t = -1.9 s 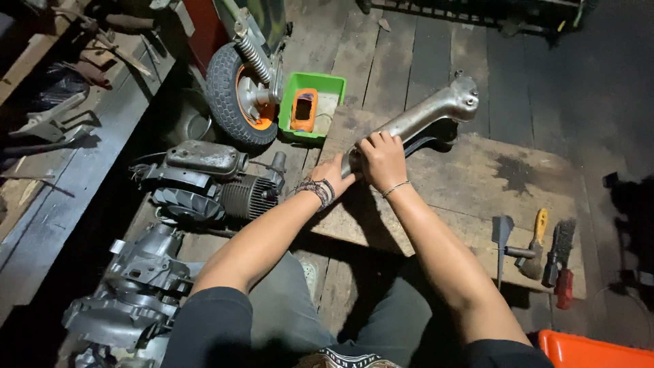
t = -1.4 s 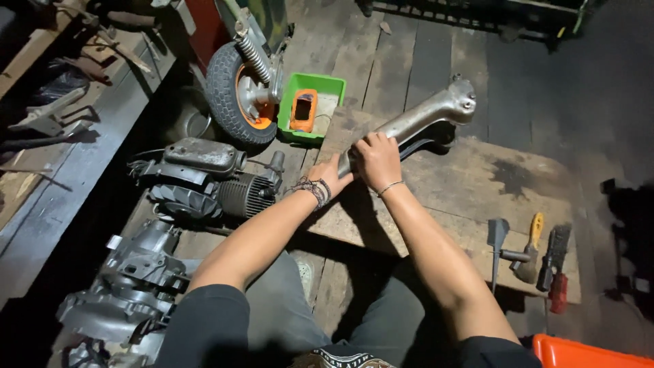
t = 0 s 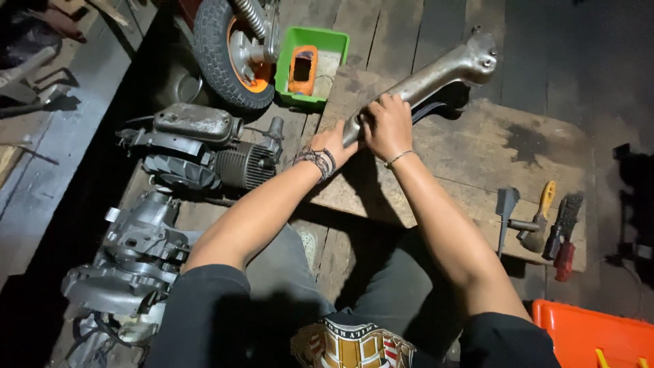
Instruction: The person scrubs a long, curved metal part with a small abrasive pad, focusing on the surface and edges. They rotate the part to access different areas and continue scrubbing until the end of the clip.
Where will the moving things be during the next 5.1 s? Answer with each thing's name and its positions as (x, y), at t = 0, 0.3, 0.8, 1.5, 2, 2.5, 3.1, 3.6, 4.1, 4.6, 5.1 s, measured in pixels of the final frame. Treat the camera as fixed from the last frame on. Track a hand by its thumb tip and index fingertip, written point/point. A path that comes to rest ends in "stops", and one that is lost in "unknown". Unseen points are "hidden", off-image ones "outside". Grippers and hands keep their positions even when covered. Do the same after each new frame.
small dark abrasive pad: hidden hidden (393, 103) (375, 114) (370, 115) (365, 117) (371, 111) (388, 106) (365, 115) (375, 104) (393, 96)
right hand: (365, 121)/(372, 118) (368, 114)/(376, 113) (384, 100)/(386, 101) (366, 114)/(373, 115) (364, 121)/(367, 118) (365, 126)/(367, 115) (370, 121)/(376, 112) (380, 105)/(381, 103) (364, 120)/(370, 115) (369, 104)/(378, 111) (389, 92)/(393, 100)

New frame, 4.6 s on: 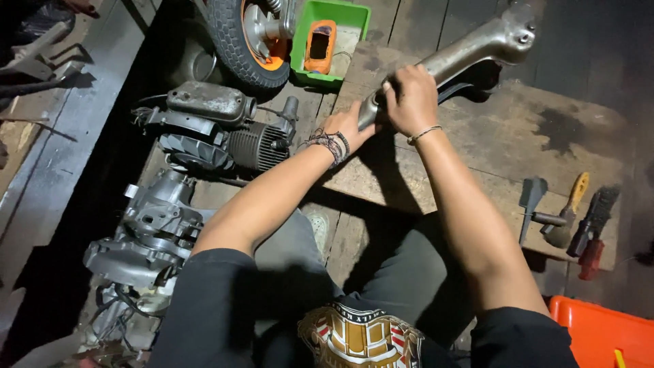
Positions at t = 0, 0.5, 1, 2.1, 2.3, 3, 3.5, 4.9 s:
small dark abrasive pad: (393, 84) (414, 74) (384, 90) (418, 84) (387, 91) (375, 103) (383, 97) (384, 88)
right hand: (387, 83)/(396, 91) (409, 71)/(412, 79) (383, 90)/(387, 95) (410, 77)/(412, 81) (387, 91)/(393, 98) (373, 99)/(383, 101) (381, 107)/(388, 99) (382, 95)/(390, 92)

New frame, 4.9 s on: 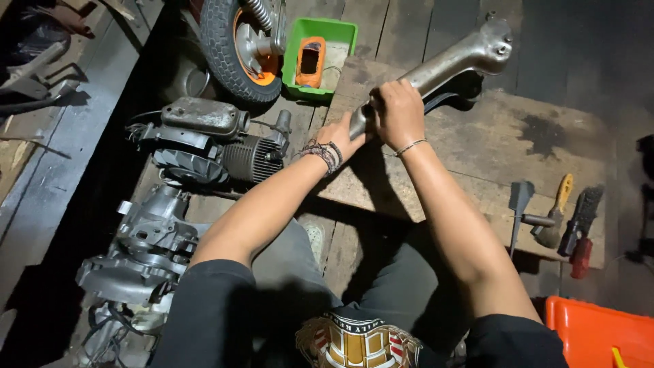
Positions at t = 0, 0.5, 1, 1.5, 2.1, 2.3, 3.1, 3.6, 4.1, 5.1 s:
small dark abrasive pad: (375, 98) (369, 108) (455, 85) (412, 94) (375, 93) (373, 94) (356, 87) (356, 88) (362, 94) (353, 87)
left hand: (370, 135)/(350, 117) (368, 135)/(349, 117) (371, 137)/(352, 116) (359, 138)/(352, 115) (374, 103)/(367, 84) (372, 104)/(368, 93) (364, 91)/(365, 85) (366, 94)/(365, 95) (366, 98)/(362, 96) (362, 89)/(359, 84)
right hand: (374, 105)/(382, 102) (370, 113)/(378, 110) (447, 75)/(445, 77) (400, 88)/(399, 90) (380, 97)/(383, 96) (377, 100)/(380, 100) (385, 106)/(384, 84) stops

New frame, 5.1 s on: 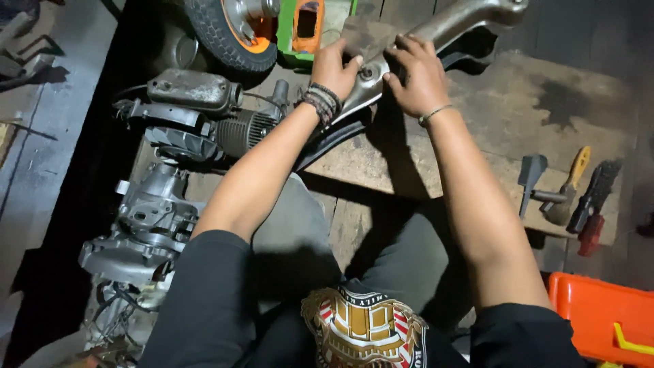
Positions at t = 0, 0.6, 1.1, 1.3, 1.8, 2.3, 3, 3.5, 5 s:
small dark abrasive pad: (350, 52) (359, 57) (353, 56) (362, 59) hidden hidden (361, 57) hidden hidden
left hand: (361, 54)/(358, 48) (365, 61)/(363, 63) (362, 57)/(364, 57) (373, 67)/(367, 68) (366, 66)/(364, 66) (365, 69)/(361, 68) (369, 63)/(366, 49) (366, 65)/(363, 62) (367, 79)/(369, 74)

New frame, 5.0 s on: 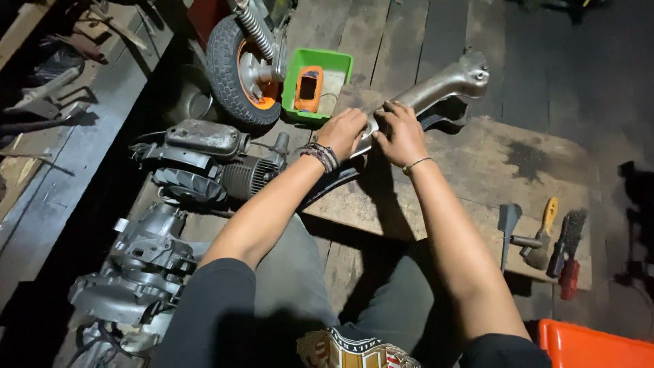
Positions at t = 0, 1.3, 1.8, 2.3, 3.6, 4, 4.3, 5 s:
left hand: (361, 131)/(363, 127) (358, 128)/(356, 129) (353, 119)/(350, 120) (357, 128)/(364, 119) (362, 126)/(360, 128) (357, 125)/(360, 127) stops

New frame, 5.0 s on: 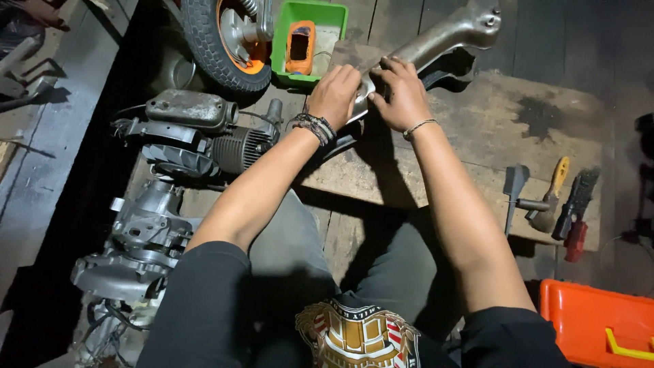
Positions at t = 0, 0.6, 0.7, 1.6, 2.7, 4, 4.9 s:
small dark abrasive pad: hidden (345, 70) (347, 72) hidden hidden (344, 85) hidden
left hand: (347, 88)/(353, 87) (340, 75)/(340, 77) (345, 77)/(341, 79) (354, 81)/(351, 82) (352, 88)/(350, 87) (354, 90)/(349, 84) (357, 82)/(347, 83)

